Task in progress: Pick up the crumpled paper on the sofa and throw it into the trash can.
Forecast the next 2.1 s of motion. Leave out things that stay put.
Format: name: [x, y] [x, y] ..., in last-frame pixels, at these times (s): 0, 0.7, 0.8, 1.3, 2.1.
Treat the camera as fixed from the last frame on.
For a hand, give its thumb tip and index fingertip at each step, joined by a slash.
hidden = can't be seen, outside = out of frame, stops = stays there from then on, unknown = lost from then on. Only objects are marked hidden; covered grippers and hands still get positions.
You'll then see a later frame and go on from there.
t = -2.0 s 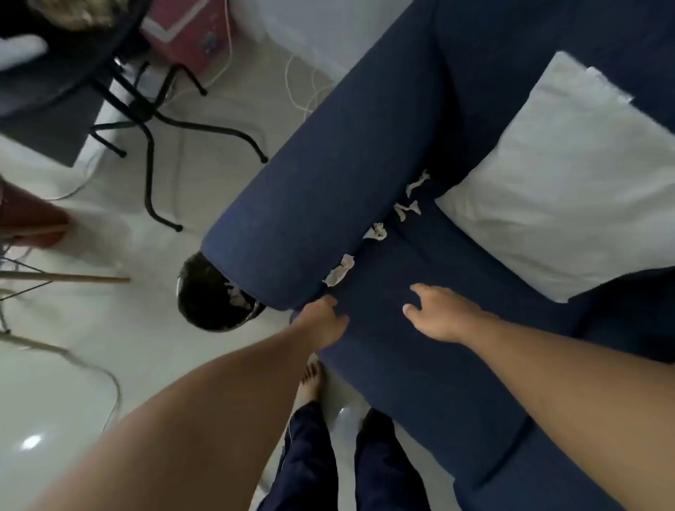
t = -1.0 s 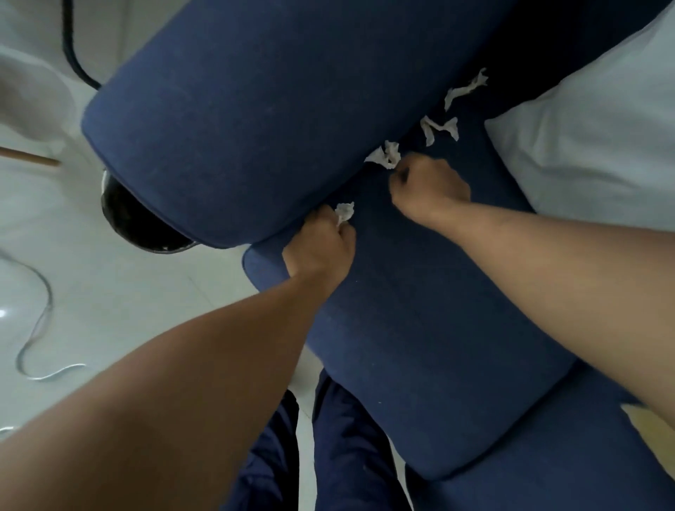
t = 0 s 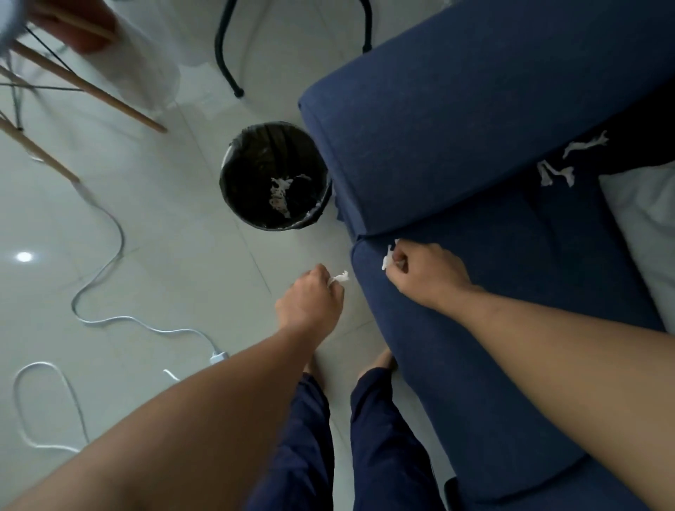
crumpled white paper: [340, 278] [254, 184] [249, 185] hidden hidden
crumpled white paper: [388, 257] [308, 251] [303, 243] [253, 177] hidden
left hand: [333, 277]/[327, 282] [245, 196]/[239, 196] [244, 201]/[237, 195] [222, 245]/[215, 228] [273, 259]/[268, 235]
right hand: [390, 259]/[405, 269] [310, 249]/[315, 250] [305, 242]/[308, 234] [253, 182]/[262, 170] [332, 271]/[357, 245]

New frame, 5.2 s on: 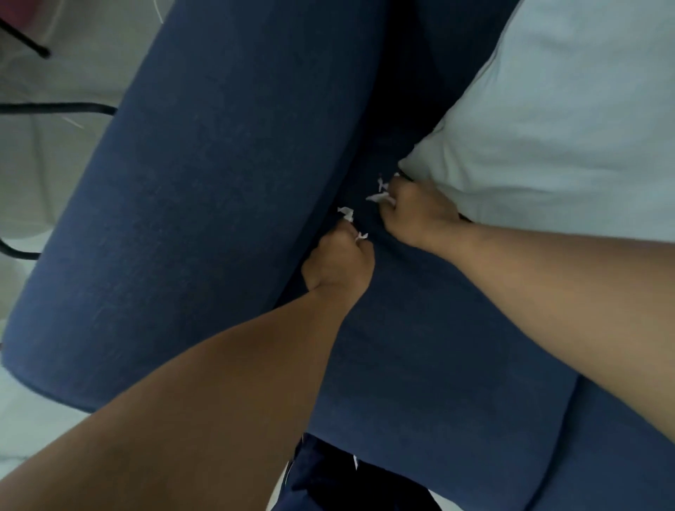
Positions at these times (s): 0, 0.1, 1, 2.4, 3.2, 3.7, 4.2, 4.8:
crumpled white paper: [351, 221] [353, 222] [275, 402] [44, 467] hidden hidden hidden hidden
crumpled white paper: [382, 194] [391, 205] [311, 338] [127, 455] [52, 433] hidden hidden hidden
left hand: [359, 235]/[354, 239] [363, 238]/[356, 241] [278, 408]/[279, 408] [53, 464]/[54, 434] outside/[101, 495] [148, 492]/[148, 465] [233, 441]/[234, 410] [402, 373]/[395, 329]
right hand: [386, 198]/[391, 195] [397, 209]/[401, 209] [323, 333]/[331, 339] [140, 443]/[149, 443] [104, 459]/[107, 415] [227, 460]/[237, 439] [325, 400]/[328, 354] [522, 364]/[527, 313]

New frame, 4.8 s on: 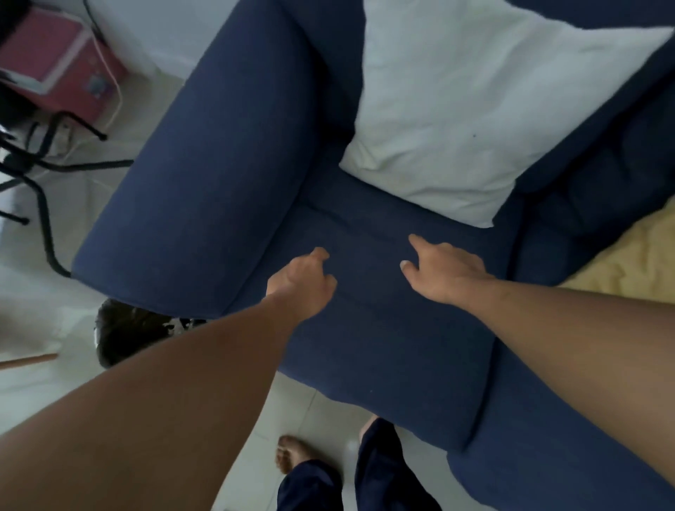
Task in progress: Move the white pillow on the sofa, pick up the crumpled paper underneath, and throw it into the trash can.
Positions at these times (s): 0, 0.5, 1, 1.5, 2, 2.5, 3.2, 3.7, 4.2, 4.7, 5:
crumpled white paper: hidden hidden hidden hidden hidden [376, 156] [376, 156] [379, 158] [392, 140] [386, 151] [375, 152]
crumpled white paper: hidden hidden hidden hidden hidden [412, 159] [412, 159] [412, 159] [412, 159] [412, 156] [406, 145]
white pillow: [475, 105] [475, 105] [475, 105] [461, 112] [432, 175] [393, 238] stops
left hand: [326, 271]/[324, 250] [417, 184]/[417, 160] [457, 63]/[468, 12] [436, 83]/[433, 60] [383, 203]/[386, 177] [353, 298]/[350, 282] [383, 137]/[366, 145] [375, 156]/[359, 156] [388, 133]/[381, 135] [379, 142]/[373, 143] [373, 143]/[368, 143]
right hand: [404, 255]/[412, 229] [512, 225]/[520, 203] [511, 188]/[525, 166] [521, 76]/[531, 54] [496, 120]/[510, 110] [435, 246]/[454, 207] [461, 160]/[469, 160] [459, 154]/[472, 157] [403, 150]/[419, 157] [410, 153]/[417, 159] [407, 146]/[412, 152]

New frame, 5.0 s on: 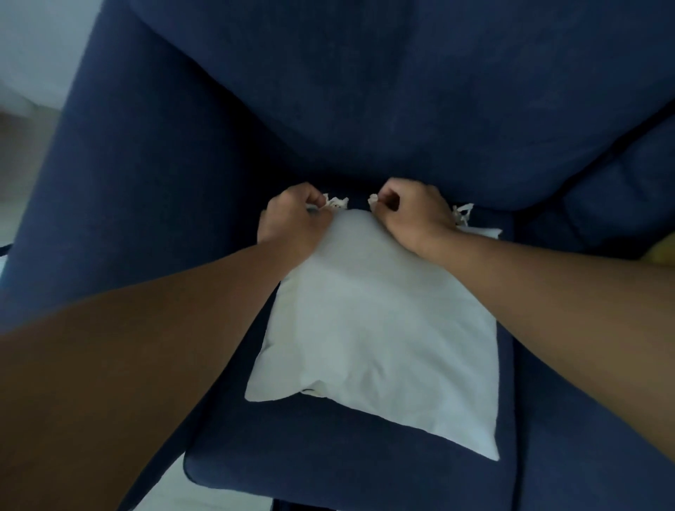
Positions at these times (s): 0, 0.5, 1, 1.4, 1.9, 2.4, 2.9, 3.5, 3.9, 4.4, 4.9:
crumpled white paper: [333, 202] [285, 264] [223, 438] outside outside hidden hidden hidden hidden hidden hidden
crumpled white paper: [373, 199] [322, 263] [191, 446] outside outside outside hidden hidden hidden hidden hidden
left hand: [331, 205]/[325, 208] [288, 273]/[280, 276] [193, 484]/[192, 495] outside outside outside outside outside/[162, 499] [297, 412]/[277, 360] [439, 263]/[420, 217] [442, 228]/[427, 195]
right hand: [375, 201]/[382, 205] [322, 265]/[332, 266] [193, 452]/[208, 441] outside outside outside outside outside/[202, 451] [356, 369]/[345, 300] [516, 280]/[523, 224] [505, 255]/[515, 210]

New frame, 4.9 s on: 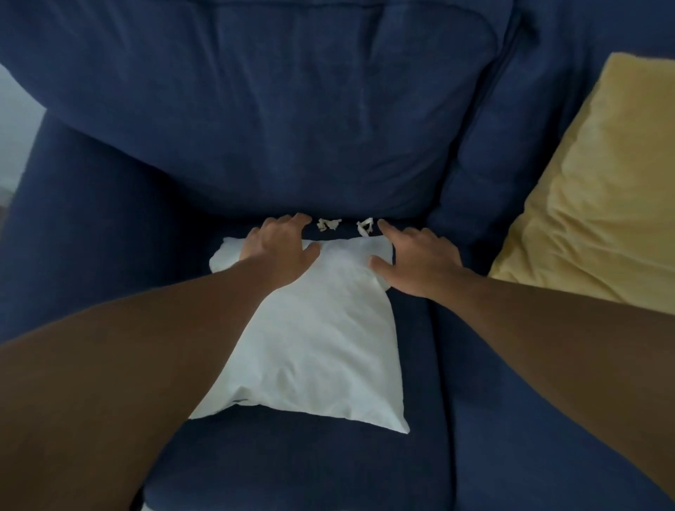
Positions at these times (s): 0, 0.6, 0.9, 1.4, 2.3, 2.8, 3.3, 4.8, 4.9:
crumpled white paper: [329, 224] [329, 224] [336, 223] [332, 230] [296, 236] [208, 299] [162, 461] hidden hidden
crumpled white paper: [365, 227] [365, 227] [365, 227] [362, 223] [332, 223] [238, 266] [141, 417] outside outside
left hand: [318, 240]/[307, 217] [332, 225]/[313, 227] [332, 219]/[316, 224] [327, 226]/[323, 227] [287, 231]/[283, 236] [199, 293]/[204, 293] [138, 460]/[145, 452] outside outside
right hand: [371, 254]/[381, 217] [366, 237]/[379, 233] [368, 226]/[375, 230] [350, 225]/[367, 227] [338, 223]/[341, 230] [246, 266]/[261, 275] [151, 416]/[164, 416] outside outside

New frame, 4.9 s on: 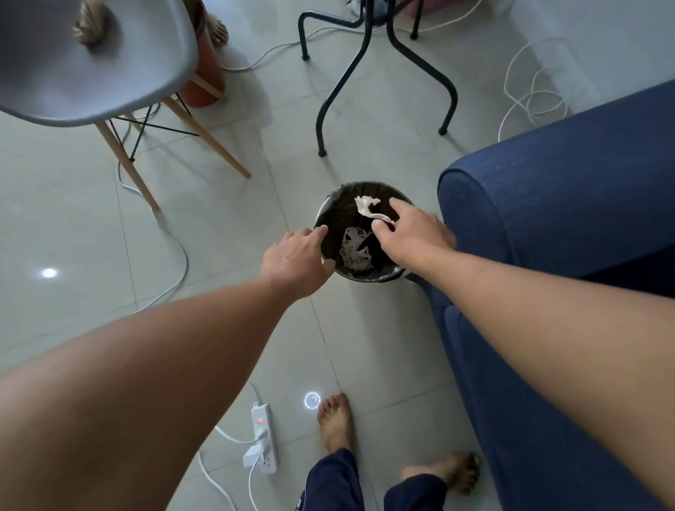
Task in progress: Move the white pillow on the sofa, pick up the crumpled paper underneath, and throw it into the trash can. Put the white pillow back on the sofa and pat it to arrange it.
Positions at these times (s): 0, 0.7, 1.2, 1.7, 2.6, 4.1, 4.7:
left hand: [333, 256]/[324, 223] [372, 314]/[368, 283] [565, 369]/[551, 335] outside outside outside outside
right hand: [378, 216]/[389, 197] [439, 329]/[452, 296] [668, 400]/outside outside outside outside outside

